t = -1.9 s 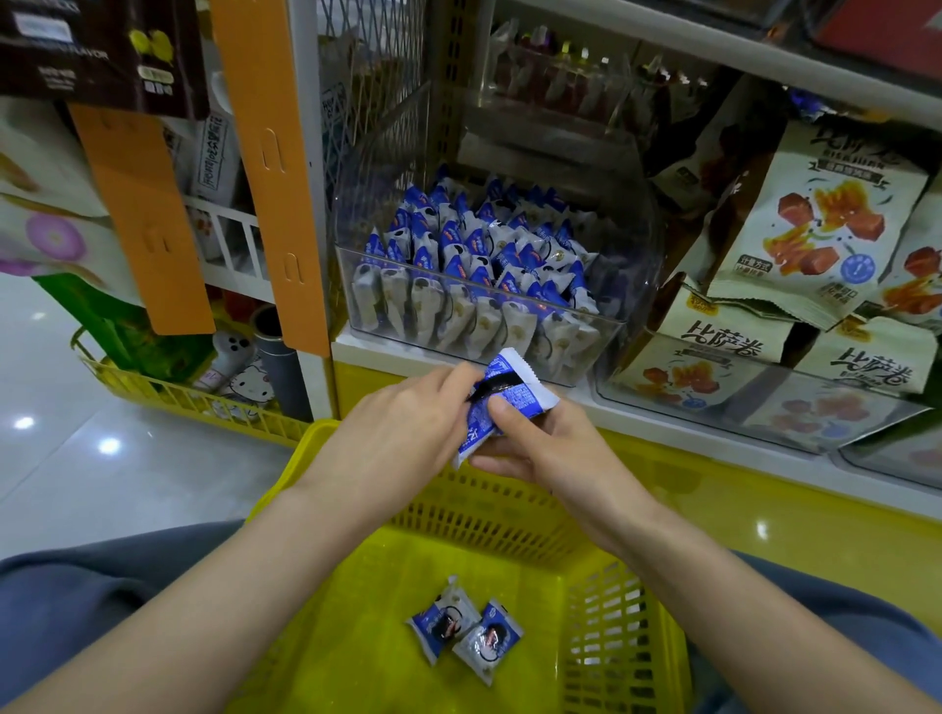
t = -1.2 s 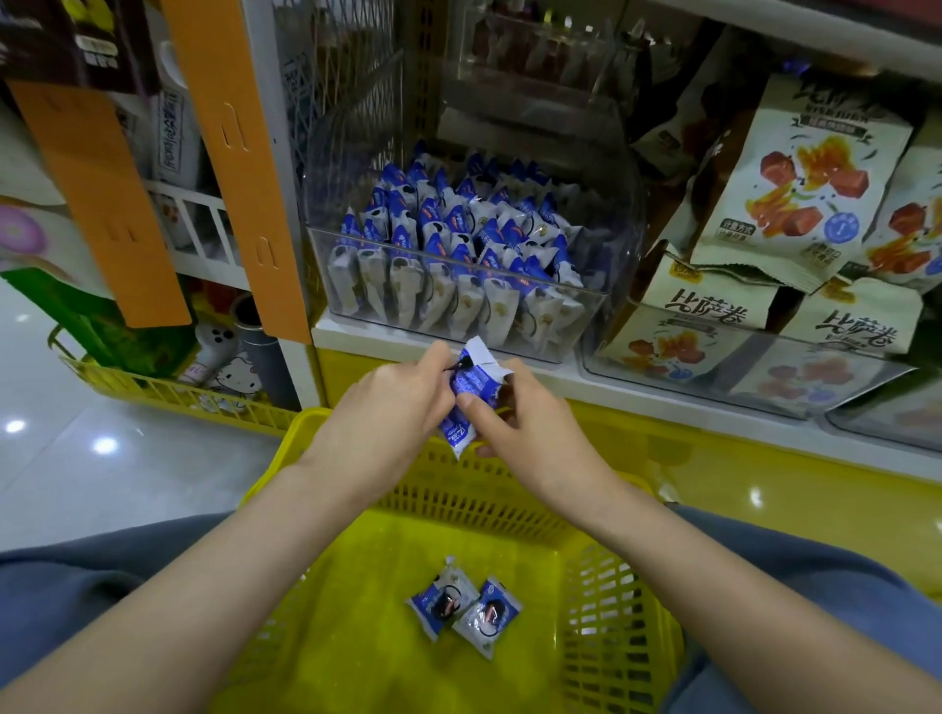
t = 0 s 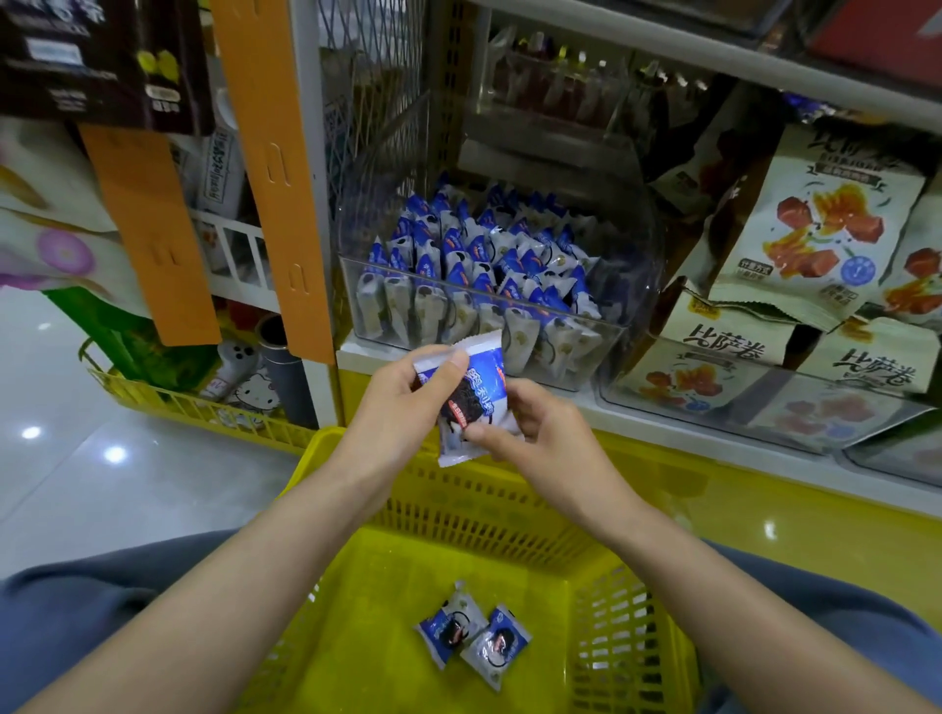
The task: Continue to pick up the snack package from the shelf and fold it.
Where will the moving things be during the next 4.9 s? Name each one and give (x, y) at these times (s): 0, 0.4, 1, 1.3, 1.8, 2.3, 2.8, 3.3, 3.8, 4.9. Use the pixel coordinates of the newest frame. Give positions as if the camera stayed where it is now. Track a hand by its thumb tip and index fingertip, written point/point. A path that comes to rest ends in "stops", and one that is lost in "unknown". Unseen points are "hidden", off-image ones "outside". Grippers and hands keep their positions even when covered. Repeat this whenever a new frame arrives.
blue and white cookie packet: (469, 397) (509, 301) (477, 173) (443, 172) hidden hidden hidden hidden hidden hidden
blue and white cookie packet: hidden hidden hidden hidden hidden (493, 177) (465, 211) (484, 430) (507, 423) (487, 463)
left hand: (463, 349)/(478, 352) (442, 254)/(454, 247) (427, 272)/(421, 298) (427, 269)/(425, 295) (427, 265)/(423, 292) (428, 269)/(421, 296) (413, 240)/(421, 211) (484, 386)/(488, 398) (514, 405)/(516, 414) (496, 391)/(493, 425)
right hand: (460, 426)/(467, 391) (520, 318)/(510, 309) (479, 172)/(490, 169) (442, 169)/(453, 175) (499, 151)/(500, 179) (495, 146)/(500, 159) (499, 162)/(486, 175) (491, 382)/(483, 390) (531, 378)/(524, 393) (492, 408)/(492, 415)

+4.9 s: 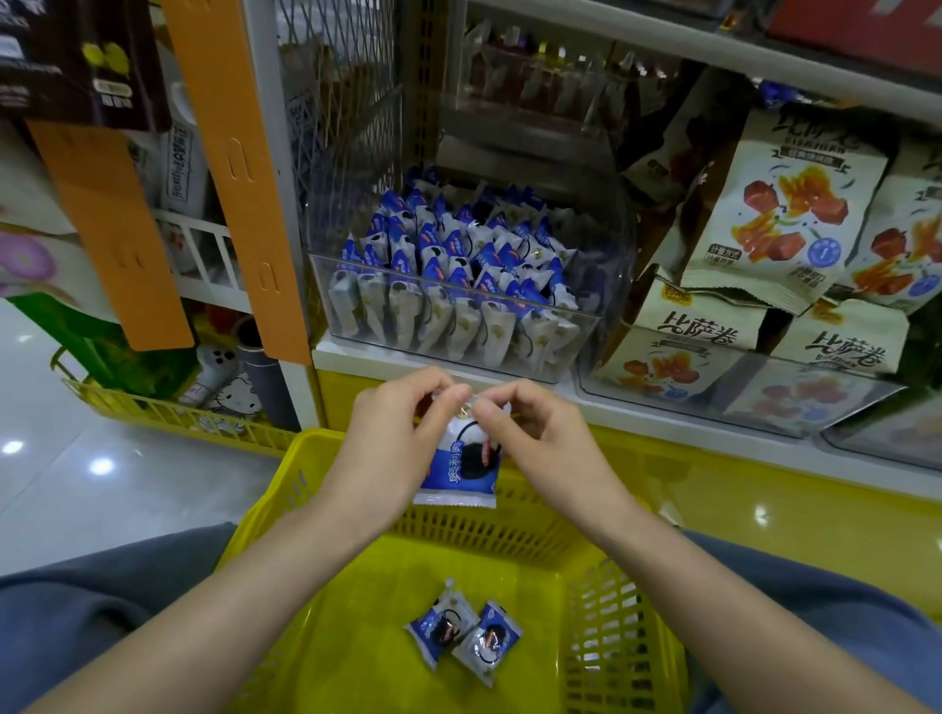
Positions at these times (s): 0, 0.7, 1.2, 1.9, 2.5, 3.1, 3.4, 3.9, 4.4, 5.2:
blue and white cookie packet: (462, 458) (482, 380) (475, 382) (489, 392) (488, 391) (473, 406) (468, 416) (469, 396) (446, 363) (467, 163)
left hand: (470, 384)/(467, 419) (434, 360)/(470, 401) (460, 377)/(475, 356) (466, 400)/(472, 364) (485, 398)/(479, 367) (460, 385)/(450, 381) (458, 379)/(444, 395) (443, 387)/(454, 389) (453, 358)/(459, 354) (386, 267)/(381, 287)
right hand: (467, 402)/(466, 409) (511, 369)/(501, 356) (493, 382)/(477, 374) (467, 406)/(488, 387) (494, 378)/(488, 379) (464, 405)/(473, 393) (462, 408)/(463, 387) (461, 407)/(460, 376) (470, 385)/(471, 345) (470, 165)/(485, 163)

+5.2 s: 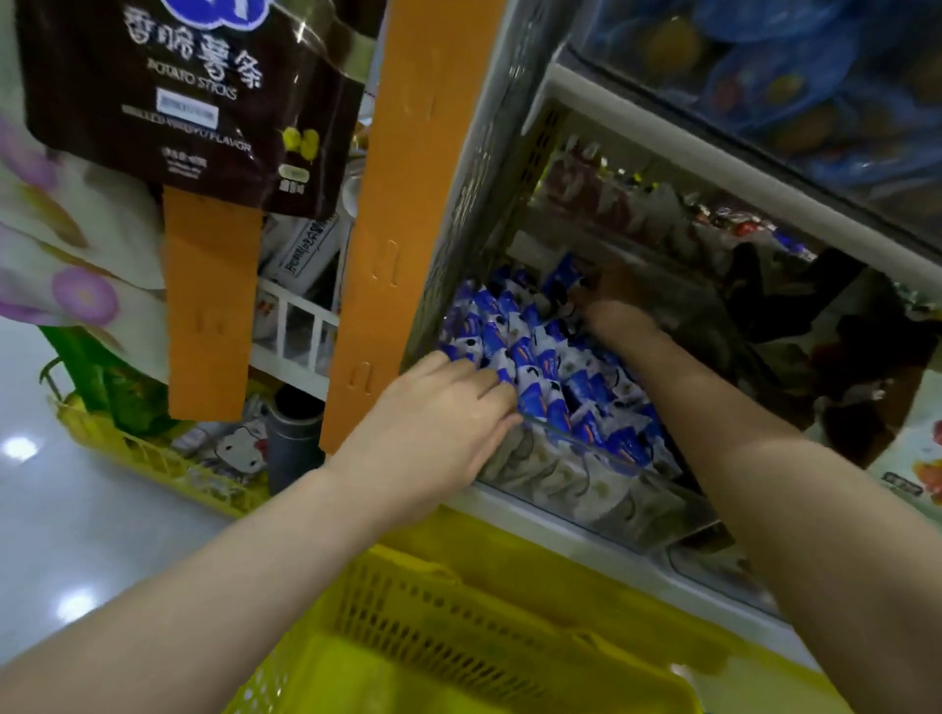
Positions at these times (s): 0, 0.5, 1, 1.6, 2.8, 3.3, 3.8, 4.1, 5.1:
blue and white cookie packet: (567, 278) (547, 276) hidden hidden hidden hidden hidden hidden hidden
blue and white cookie packet: hidden hidden hidden (593, 275) (607, 643) (598, 621) (616, 710) (654, 580) (636, 603)
left hand: (517, 409)/(492, 419) (517, 403)/(496, 415) (515, 404)/(494, 413) (510, 411)/(494, 419) (621, 602)/(617, 614) (581, 582)/(589, 610) (603, 612)/(606, 643) (581, 555)/(603, 595) (629, 620)/(650, 595)
right hand: (572, 282)/(582, 281) (558, 279)/(563, 277) (579, 275)/(575, 283) (609, 252)/(615, 246) (637, 591)/(649, 616) (581, 658)/(604, 569) (626, 638)/(620, 639) (685, 595)/(689, 598) (623, 606)/(613, 571)

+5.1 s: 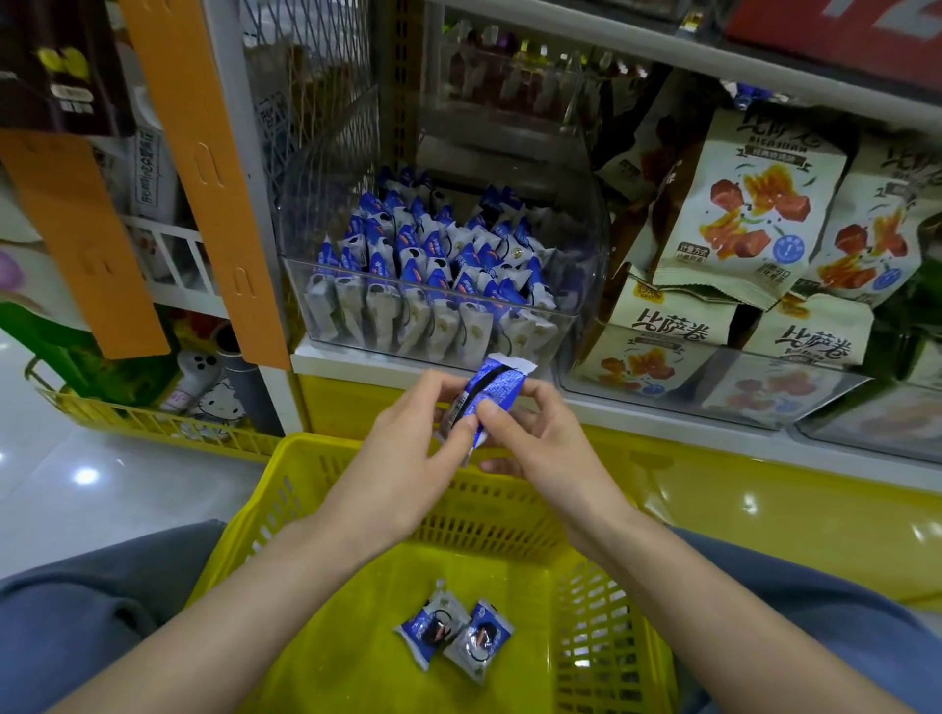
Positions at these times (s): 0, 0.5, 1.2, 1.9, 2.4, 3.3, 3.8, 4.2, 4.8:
blue and white cookie packet: (487, 400) (488, 399) (461, 422) (454, 410) (480, 232) (463, 192) hidden hidden hidden
blue and white cookie packet: hidden hidden hidden hidden hidden hidden hidden (482, 167) (406, 361)
left hand: (480, 412)/(487, 387) (463, 406)/(478, 394) (442, 385)/(453, 419) (432, 362)/(460, 373) (386, 243)/(396, 232) (373, 265)/(374, 291) (374, 265)/(375, 291) (376, 269)/(375, 294) (390, 288)/(405, 310)
right hand: (475, 404)/(480, 387) (477, 405)/(485, 377) (440, 438)/(466, 387) (455, 393)/(454, 379) (481, 235)/(499, 211) (451, 187)/(451, 181) (483, 188)/(488, 185) (479, 136)/(484, 132) (421, 315)/(413, 284)

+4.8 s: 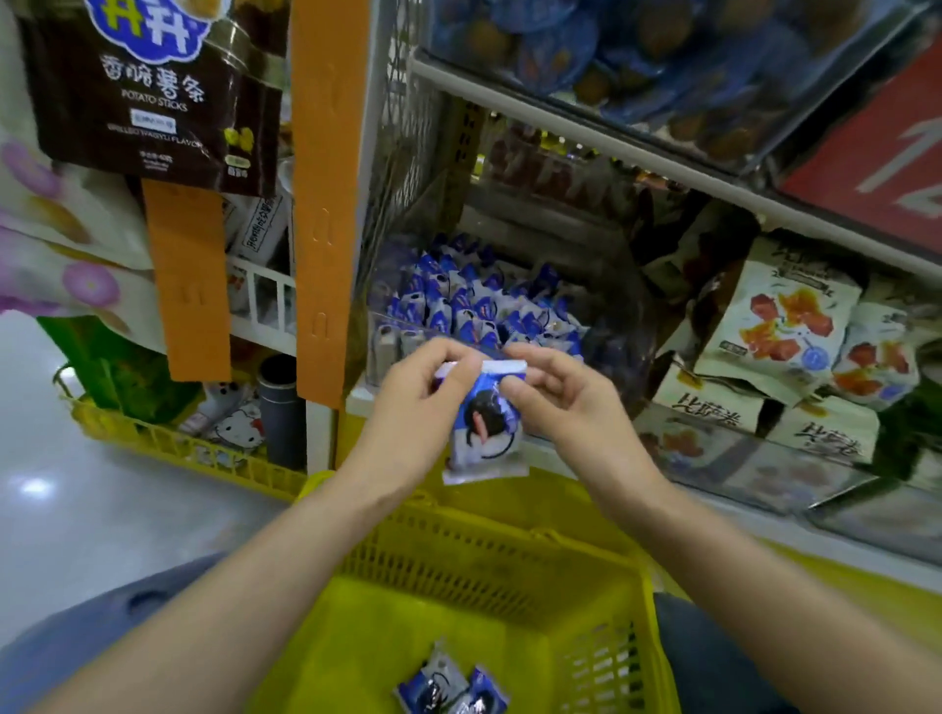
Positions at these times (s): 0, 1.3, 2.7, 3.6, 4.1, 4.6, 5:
blue and white cookie packet: (484, 420) (417, 583) (462, 513) (458, 518) (468, 529) (492, 454) (554, 260)
left hand: (479, 354)/(491, 374) (427, 536)/(414, 559) (465, 526)/(460, 487) (471, 498)/(467, 505) (455, 474)/(475, 496) (470, 406)/(482, 416) (472, 327)/(466, 305)
right hand: (501, 379)/(496, 351) (420, 544)/(423, 550) (463, 493)/(457, 503) (419, 548)/(470, 487) (471, 484)/(470, 494) (490, 464)/(487, 440) (561, 246)/(580, 244)

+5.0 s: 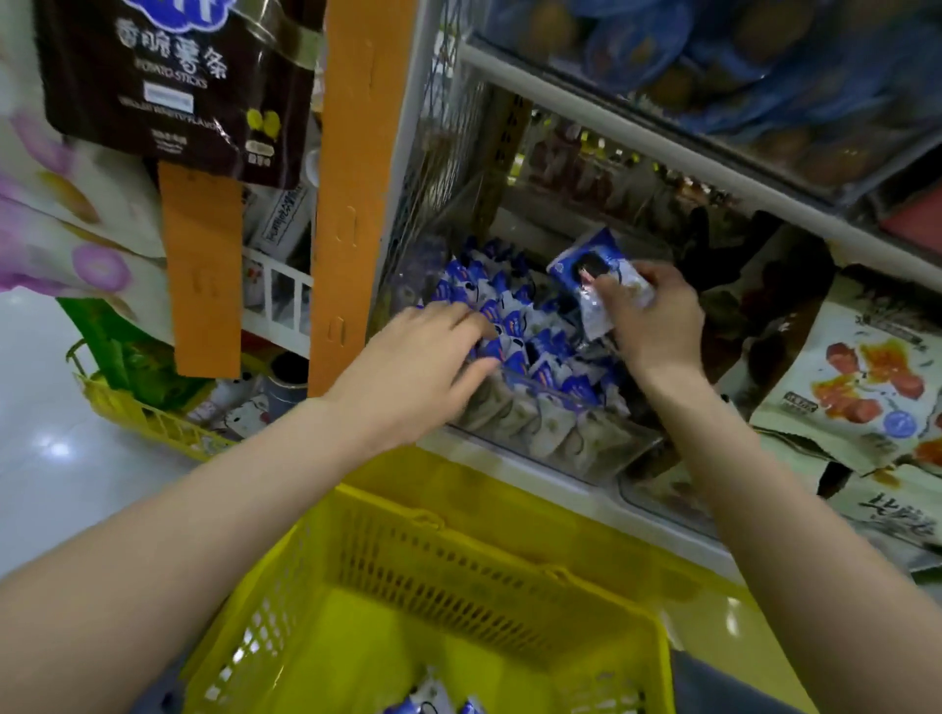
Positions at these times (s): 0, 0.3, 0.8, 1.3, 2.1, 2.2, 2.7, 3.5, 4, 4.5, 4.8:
blue and white cookie packet: (598, 280) (585, 258) hidden hidden hidden hidden hidden hidden hidden hidden hidden
blue and white cookie packet: hidden hidden hidden (588, 282) (505, 429) (501, 477) (487, 605) (509, 564) (489, 567) (492, 604) (529, 510)
left hand: (503, 351)/(497, 324) (485, 355)/(466, 370) (484, 359)/(469, 366) (488, 356)/(473, 369) (507, 396)/(521, 412) (511, 437)/(517, 443) (492, 530)/(491, 555) (498, 564)/(493, 533) (472, 525)/(469, 544) (486, 518)/(486, 551) (470, 500)/(481, 515)
right hand: (607, 266)/(628, 265) (591, 257)/(605, 257) (587, 256)/(585, 272) (594, 267)/(599, 275) (535, 404)/(530, 405) (526, 442)/(518, 443) (499, 544)/(498, 563) (548, 515)/(546, 555) (493, 558)/(506, 510) (499, 543)/(505, 556) (542, 510)/(539, 520)

